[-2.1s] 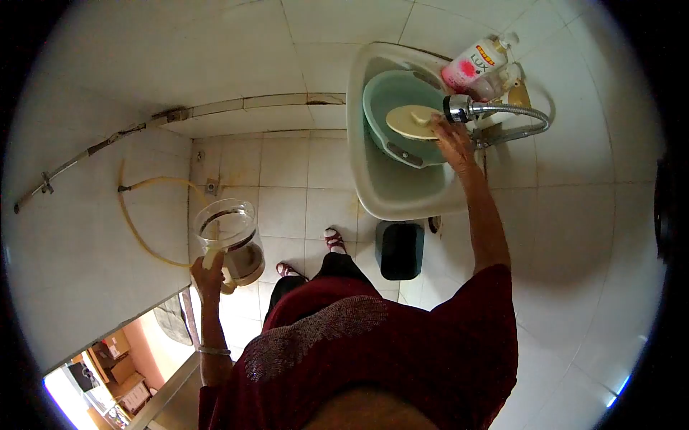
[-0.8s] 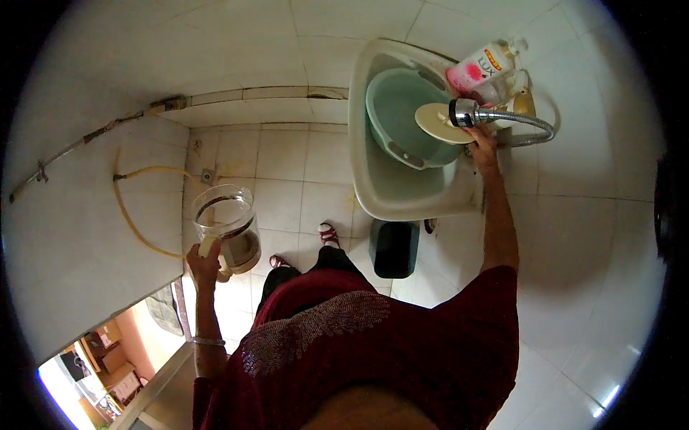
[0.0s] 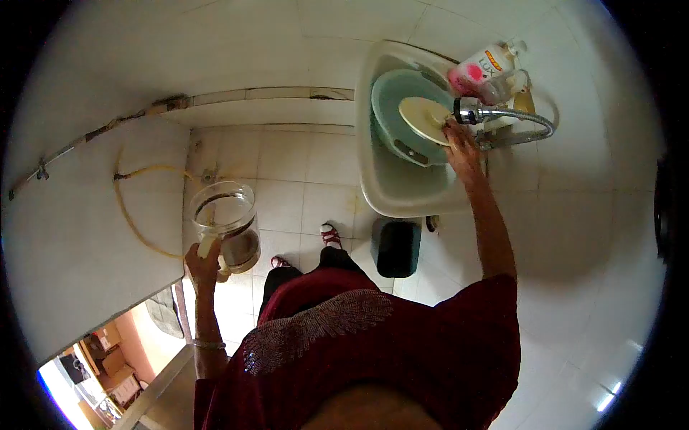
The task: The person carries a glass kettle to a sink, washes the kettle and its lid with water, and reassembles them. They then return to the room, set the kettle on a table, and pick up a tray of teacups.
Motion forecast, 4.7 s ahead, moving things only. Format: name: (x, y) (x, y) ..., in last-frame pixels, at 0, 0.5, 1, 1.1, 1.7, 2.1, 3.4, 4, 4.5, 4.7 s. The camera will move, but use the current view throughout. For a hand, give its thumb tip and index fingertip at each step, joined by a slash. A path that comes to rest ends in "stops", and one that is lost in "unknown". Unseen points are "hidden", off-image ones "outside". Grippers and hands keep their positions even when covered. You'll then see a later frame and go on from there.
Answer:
glass kettle with cream handle: (226, 227) (225, 225) (207, 229) (203, 236) (171, 317) (169, 359) (111, 380) (85, 373) (99, 402) (104, 409)
round cream kettle lid: (427, 120) (449, 123) (445, 125) (439, 123) hidden hidden (102, 379) (79, 374) (94, 401) (98, 410)
left hand: (217, 241)/(212, 249) (216, 235)/(210, 236) (208, 243)/(204, 252) (205, 249)/(202, 259) (180, 326)/(180, 327) (174, 365)/(178, 366) (114, 382)/(115, 384) (88, 375)/(89, 376) (100, 404)/(103, 404) (105, 410)/(107, 411)
right hand: (445, 142)/(444, 127) (476, 140)/(477, 127) (463, 138)/(463, 127) (454, 131)/(457, 122) (345, 106)/(357, 97) (218, 128)/(226, 118) (102, 375)/(98, 376) (78, 369)/(77, 374) (92, 398)/(94, 402) (96, 406)/(99, 411)

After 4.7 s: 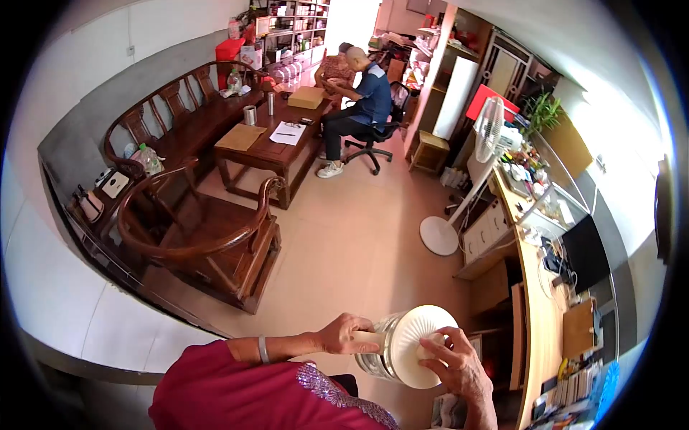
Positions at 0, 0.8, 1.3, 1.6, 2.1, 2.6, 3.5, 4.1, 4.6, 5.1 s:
glass kettle with cream handle: (390, 347) (433, 220) (407, 178) (384, 157) (386, 152) (431, 161) (395, 145) (490, 174) (530, 176) (531, 175)
round cream kettle lid: (425, 346) (452, 209) (423, 162) (399, 150) (399, 134) (445, 150) (406, 133) (499, 165) (537, 166) (536, 165)
left hand: (376, 351)/(376, 339) (433, 216)/(425, 220) (401, 171)/(397, 177) (376, 150)/(374, 155) (370, 146)/(366, 151) (418, 153)/(415, 156) (383, 143)/(381, 140) (485, 169)/(480, 168) (529, 173)/(525, 171) (531, 173)/(527, 171)
right hand: (424, 365)/(425, 342) (459, 213)/(454, 200) (438, 148)/(435, 147) (414, 142)/(416, 156) (407, 135)/(405, 146) (453, 156)/(450, 165) (413, 139)/(411, 147) (514, 195)/(511, 199) (523, 242)/(519, 244) (532, 248)/(529, 250)

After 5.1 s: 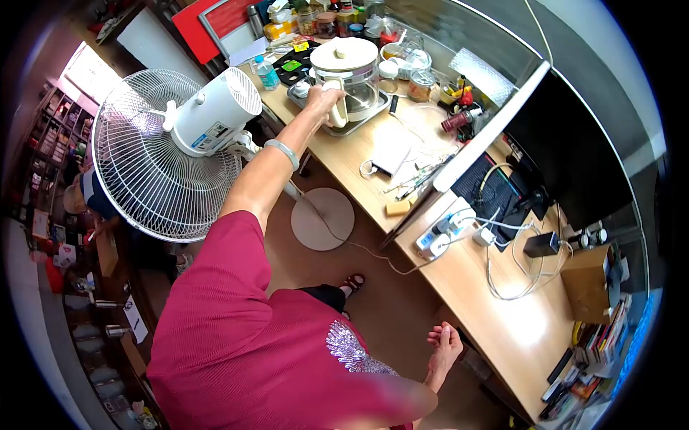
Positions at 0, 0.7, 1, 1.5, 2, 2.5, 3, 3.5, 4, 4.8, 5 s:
round cream kettle lid: (343, 55) (353, 59) (353, 59) (353, 61) (352, 61) (352, 61) (352, 61) (352, 61) (353, 61) stops
left hand: (345, 95)/(333, 93) (350, 92)/(344, 92) (349, 92)/(341, 91) (344, 99)/(333, 97) (318, 87)/(313, 83) (319, 86)/(312, 83) (322, 94)/(313, 92) (322, 87)/(325, 97) (347, 87)/(344, 95) (347, 87)/(341, 92) (345, 85)/(338, 90)
right hand: (448, 326)/(443, 324) (456, 300)/(451, 298) (454, 297)/(449, 295) (451, 290)/(446, 288) (456, 288)/(451, 289) (465, 284)/(461, 286) (464, 292)/(459, 293) (471, 284)/(468, 284) (458, 284)/(454, 282) (449, 282)/(445, 280) (450, 291)/(446, 288)

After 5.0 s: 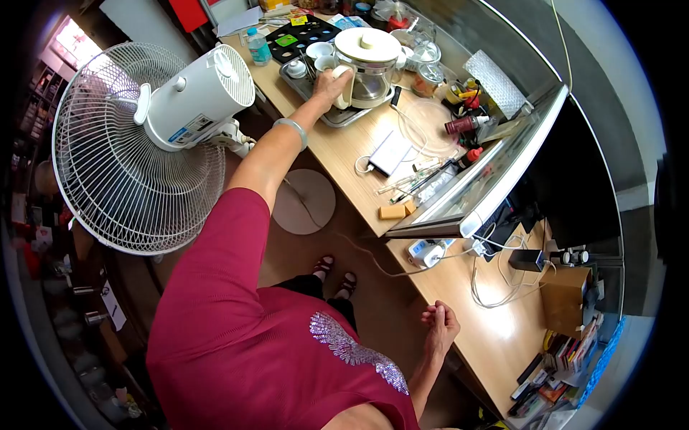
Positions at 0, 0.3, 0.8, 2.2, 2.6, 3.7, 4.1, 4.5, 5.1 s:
glass kettle with cream handle: (366, 76) (365, 74) (361, 74) (363, 79) (363, 79) (355, 77) (366, 72) (384, 49) (286, 264)
round cream kettle lid: (367, 45) (364, 43) (361, 43) (363, 50) (363, 50) (358, 48) (374, 43) (387, 6) hidden
left hand: (351, 73)/(341, 76) (349, 70)/(341, 77) (341, 68)/(336, 74) (323, 73)/(313, 55) (331, 71)/(316, 59) (331, 64)/(330, 69) (339, 57)/(339, 68) (349, 32)/(352, 54) unknown
right hand: (442, 306)/(437, 302) (443, 305)/(438, 302) (443, 301)/(438, 298) (441, 287)/(436, 285) (440, 290)/(435, 289) (444, 303)/(438, 299) (442, 302)/(438, 297) (435, 297)/(430, 292) (407, 344)/(401, 339)

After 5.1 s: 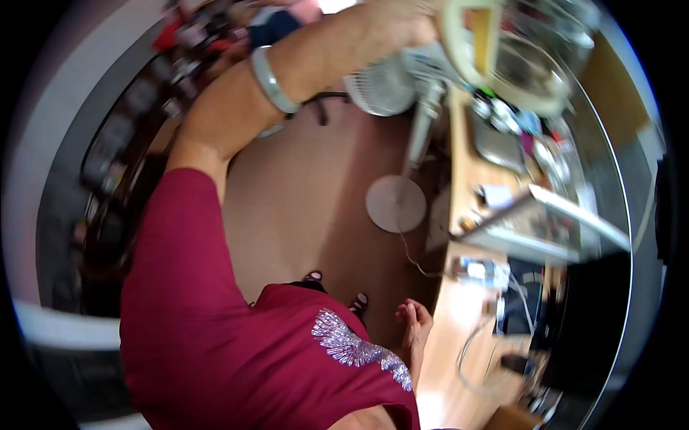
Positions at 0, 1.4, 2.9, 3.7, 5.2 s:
glass kettle with cream handle: (517, 52) (146, 119) (160, 123) stops
round cream kettle lid: hidden (137, 111) (154, 118) stops
left hand: outside (136, 133)/(141, 133) (152, 136)/(155, 141) (168, 138)/(166, 142) (302, 135)/(294, 142)
right hand: (411, 304)/(407, 301) (277, 158)/(281, 158) (214, 122)/(219, 124) (226, 184)/(228, 190) (468, 151)/(468, 157)

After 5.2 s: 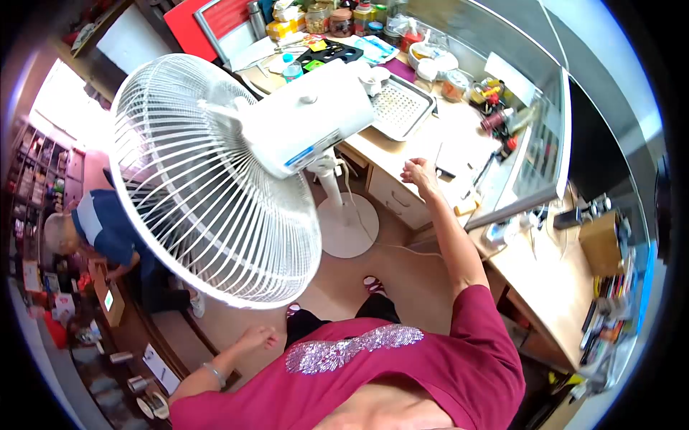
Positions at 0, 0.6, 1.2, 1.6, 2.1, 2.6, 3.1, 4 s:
metal tray of teacups: (395, 105) (385, 102) (394, 110) (401, 120) (414, 170) (416, 251) (421, 316) (372, 412)
thin metal tea tongs: hidden (354, 91) (360, 100) (363, 102) (383, 138) (389, 203) (381, 286) (356, 417)
left hand: (272, 328)/(275, 337) (310, 345)/(315, 351) (317, 350)/(323, 354) (309, 350)/(315, 354) (271, 347)/(277, 352) (270, 332)/(274, 337) (308, 297)/(320, 298) (328, 424)/(336, 414)
right hand: (408, 161)/(407, 163) (404, 125)/(408, 129) (408, 139)/(412, 142) (413, 152)/(418, 149) (425, 207)/(430, 205) (428, 280)/(434, 274) (451, 335)/(451, 327) (421, 385)/(418, 381)

